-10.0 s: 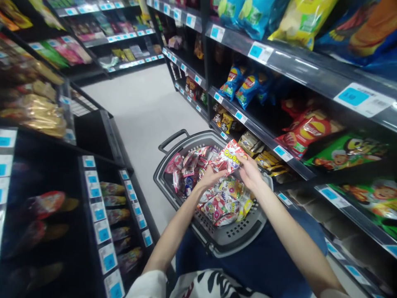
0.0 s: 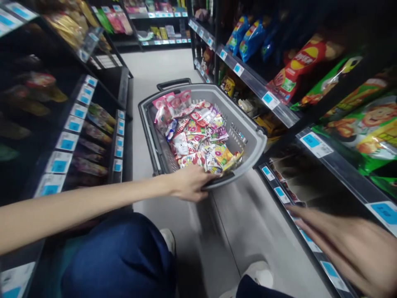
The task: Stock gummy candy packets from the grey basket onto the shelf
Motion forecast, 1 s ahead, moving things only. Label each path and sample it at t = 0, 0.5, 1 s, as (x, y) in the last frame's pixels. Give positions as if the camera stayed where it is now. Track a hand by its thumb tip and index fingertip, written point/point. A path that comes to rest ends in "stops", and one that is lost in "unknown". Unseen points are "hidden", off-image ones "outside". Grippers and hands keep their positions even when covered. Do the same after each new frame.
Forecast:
grey shopping basket: (200, 137) (218, 201) (206, 193)
left hand: (203, 191)/(211, 181) outside/(239, 272) (235, 196)/(239, 192)

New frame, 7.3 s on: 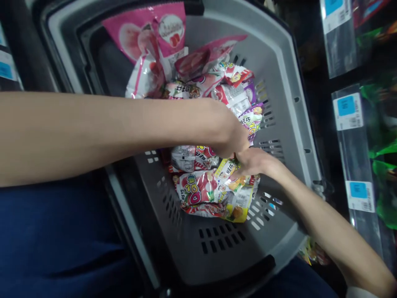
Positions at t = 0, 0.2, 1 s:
orange and white gummy packet: (231, 174) (227, 177) (301, 101)
left hand: (224, 148)/(223, 154) (228, 135)/(225, 136) (262, 127)/(302, 87)
right hand: (233, 176)/(241, 158) (232, 184)/(231, 168) (354, 68)/(344, 69)

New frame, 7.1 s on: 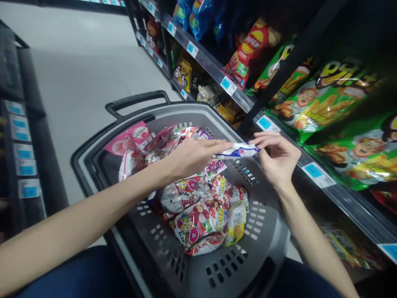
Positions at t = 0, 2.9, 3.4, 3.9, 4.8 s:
yellow gummy packet: (236, 222) (236, 222) (224, 214) (210, 173) (223, 153)
left hand: (212, 154)/(230, 148) (204, 184)/(212, 175) unknown
right hand: (254, 142)/(257, 149) (250, 197)/(231, 196) (229, 200)/(226, 209) (217, 173)/(223, 165) (226, 160)/(229, 148)

